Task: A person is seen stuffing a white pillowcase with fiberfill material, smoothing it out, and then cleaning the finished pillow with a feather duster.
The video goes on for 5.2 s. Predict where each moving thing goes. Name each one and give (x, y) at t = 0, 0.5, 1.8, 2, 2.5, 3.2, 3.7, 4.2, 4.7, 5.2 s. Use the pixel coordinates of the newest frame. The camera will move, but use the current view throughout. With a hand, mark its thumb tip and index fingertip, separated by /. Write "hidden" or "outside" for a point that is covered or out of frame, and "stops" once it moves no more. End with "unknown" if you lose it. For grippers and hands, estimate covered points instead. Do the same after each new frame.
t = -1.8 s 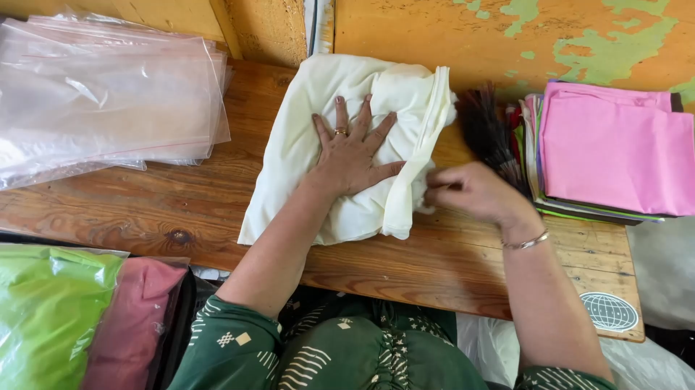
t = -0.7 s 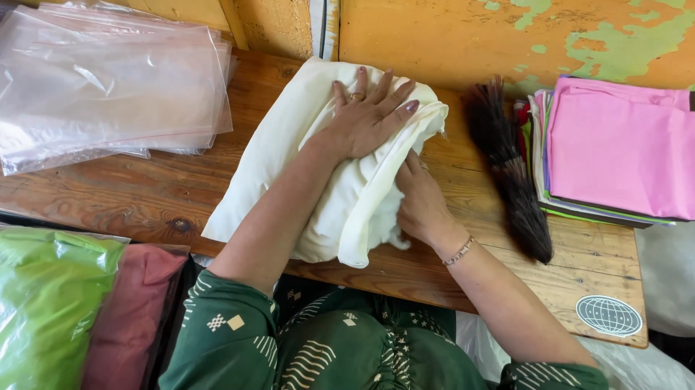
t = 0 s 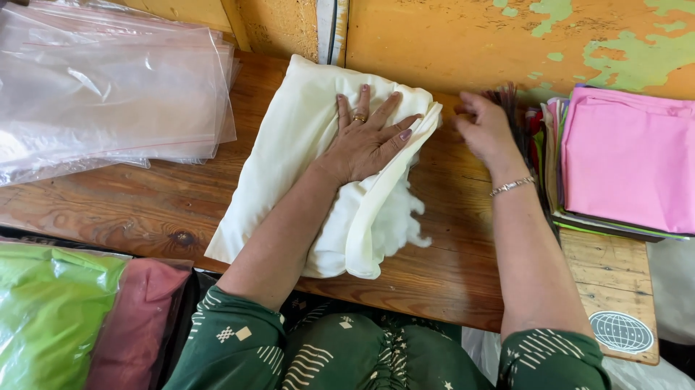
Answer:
white pillowcase: (324, 168) (331, 166) (335, 167) (332, 166) (338, 174) (346, 183) (342, 171) stops
white fiberfill clump: (399, 214) (399, 214) (399, 214) (399, 214) (404, 241) (410, 269) (414, 255) (416, 244) (418, 235) hidden
left hand: (414, 137)/(416, 118) (410, 143)/(412, 106) (391, 125)/(382, 78) (396, 136)/(393, 88) (446, 148)/(430, 105) (437, 180)/(439, 138) (457, 196)/(449, 144) (434, 171)/(409, 100) (435, 159)/(418, 122) (461, 183)/(447, 144)
right hand: (453, 125)/(457, 96) (496, 102)/(501, 99) (498, 166)/(515, 144) (429, 210)/(436, 195) (408, 255)/(410, 273) (446, 240)/(427, 228) (391, 213)/(391, 196) (419, 195)/(419, 170) (428, 197)/(429, 166) (378, 265)/(379, 241)

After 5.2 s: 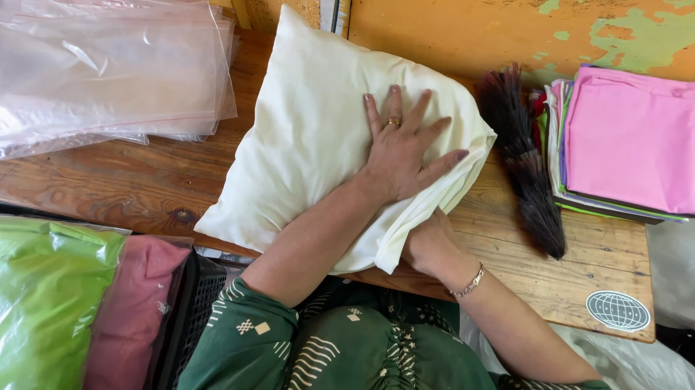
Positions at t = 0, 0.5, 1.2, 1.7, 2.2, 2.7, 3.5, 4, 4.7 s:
left hand: (464, 159)/(450, 122) (448, 163)/(447, 124) (436, 120)/(418, 94) (430, 105)/(414, 76) (494, 264)/(466, 223) (459, 224)/(449, 216) (452, 234)/(446, 233) (432, 288)/(440, 276) (486, 96)/(474, 97)
right hand: (378, 244)/(379, 222) (406, 281)/(403, 253) (397, 264)/(418, 244) (451, 260)/(451, 271) (484, 205)/(478, 223) (510, 204)/(506, 184) (455, 235)/(461, 234) (451, 191)/(480, 157) (465, 116)/(470, 128)

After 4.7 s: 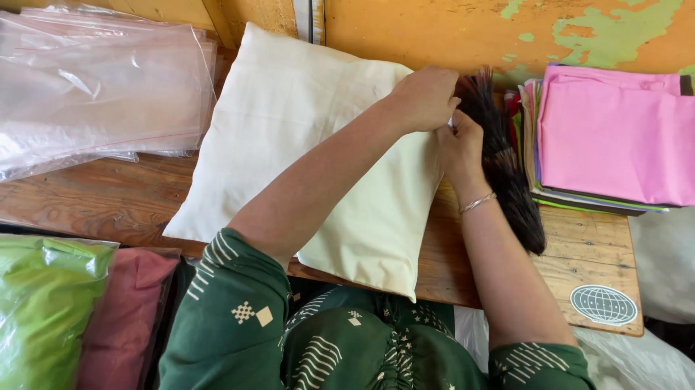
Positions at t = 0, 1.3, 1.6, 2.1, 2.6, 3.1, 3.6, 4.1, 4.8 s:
white pillowcase: (320, 160) (322, 157) (324, 159) (324, 161) (319, 160) (317, 159) (316, 161) (316, 158) (308, 154)
left hand: (456, 99)/(445, 101) (452, 109)/(451, 89) (450, 111)/(443, 92) (465, 102)/(461, 62) (461, 119)/(458, 120) (453, 120)/(448, 123) (451, 117)/(451, 116) (453, 117)/(452, 111) (382, 49)/(378, 53)
right hand: (439, 120)/(444, 131) (462, 115)/(468, 115) (463, 113)/(482, 108) (460, 115)/(466, 124) (456, 115)/(459, 125) (453, 121)/(454, 113) (452, 124)/(458, 116) (459, 118)/(461, 118) (428, 146)/(426, 144)

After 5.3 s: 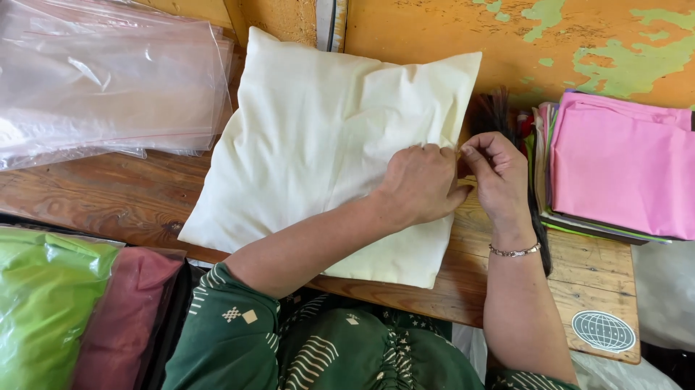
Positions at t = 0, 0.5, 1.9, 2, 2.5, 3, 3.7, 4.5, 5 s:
white pillowcase: (331, 163) (343, 172) (356, 174) (356, 175) (356, 176) (336, 153) (364, 177) (400, 181) (404, 192)
left hand: (462, 192)/(441, 173) (452, 217)/(430, 208) (444, 211)/(445, 211) (458, 222)/(448, 226) (512, 114)/(482, 113) (434, 56)/(428, 58) (458, 87)/(449, 77) (339, 152)/(317, 130) (383, 211)/(388, 171)
right hand: (463, 146)/(462, 147) (504, 133)/(502, 134) (510, 134)/(508, 137) (509, 134)/(507, 137) (493, 140)/(497, 142) (439, 192)/(438, 195) (541, 254)/(536, 254) (504, 153)/(514, 128) (415, 238)/(415, 198)

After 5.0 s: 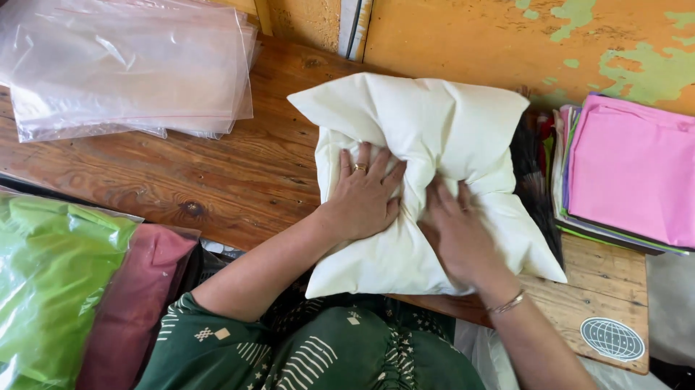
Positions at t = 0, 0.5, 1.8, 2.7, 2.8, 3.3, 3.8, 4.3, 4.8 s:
white pillowcase: (418, 186) (425, 188) (424, 200) (409, 201) (412, 205) (428, 172) (438, 177) (421, 189) (418, 197)
left hand: (395, 203)/(403, 164) (394, 180)/(393, 165) (409, 188)/(412, 151) (392, 191)/(382, 119) (387, 186)/(391, 139) (397, 179)/(385, 140) (421, 214)/(414, 201) (422, 215)/(423, 183) (406, 189)/(406, 179)
right hand: (426, 233)/(428, 193) (433, 214)/(436, 187) (436, 219)/(438, 178) (471, 256)/(492, 199) (481, 233)/(479, 215) (450, 229)/(457, 182) (464, 210)/(446, 178) (535, 175)/(541, 148) (463, 199)/(453, 195)

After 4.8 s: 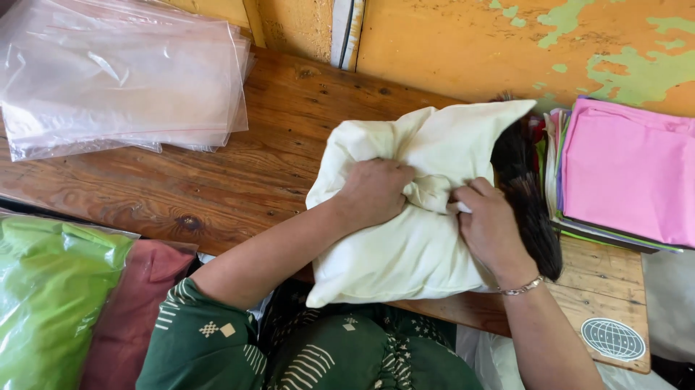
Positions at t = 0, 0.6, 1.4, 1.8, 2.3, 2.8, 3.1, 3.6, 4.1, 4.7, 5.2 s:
white pillowcase: (415, 204) (421, 188) (411, 190) (432, 171) (418, 176) (423, 152) (419, 170) (433, 172) (419, 199) (404, 215) (410, 222)
left hand: (403, 196)/(402, 186) (391, 179)/(380, 176) (387, 234)/(384, 186) (401, 259)/(406, 216) (334, 224)/(328, 188) (369, 233)/(378, 218) (344, 223)/(348, 218) (394, 237)/(413, 176) (387, 200)/(381, 130) (398, 184)/(376, 165) (409, 183)/(414, 134)
right hand: (459, 204)/(449, 201) (468, 218)/(461, 197) (449, 308)/(457, 261) (441, 294)/(419, 257) (477, 284)/(496, 236) (450, 264)/(441, 255) (485, 276)/(485, 237) (432, 243)/(434, 198) (467, 239)/(498, 152) (446, 211)/(453, 185) (423, 195)/(449, 125)

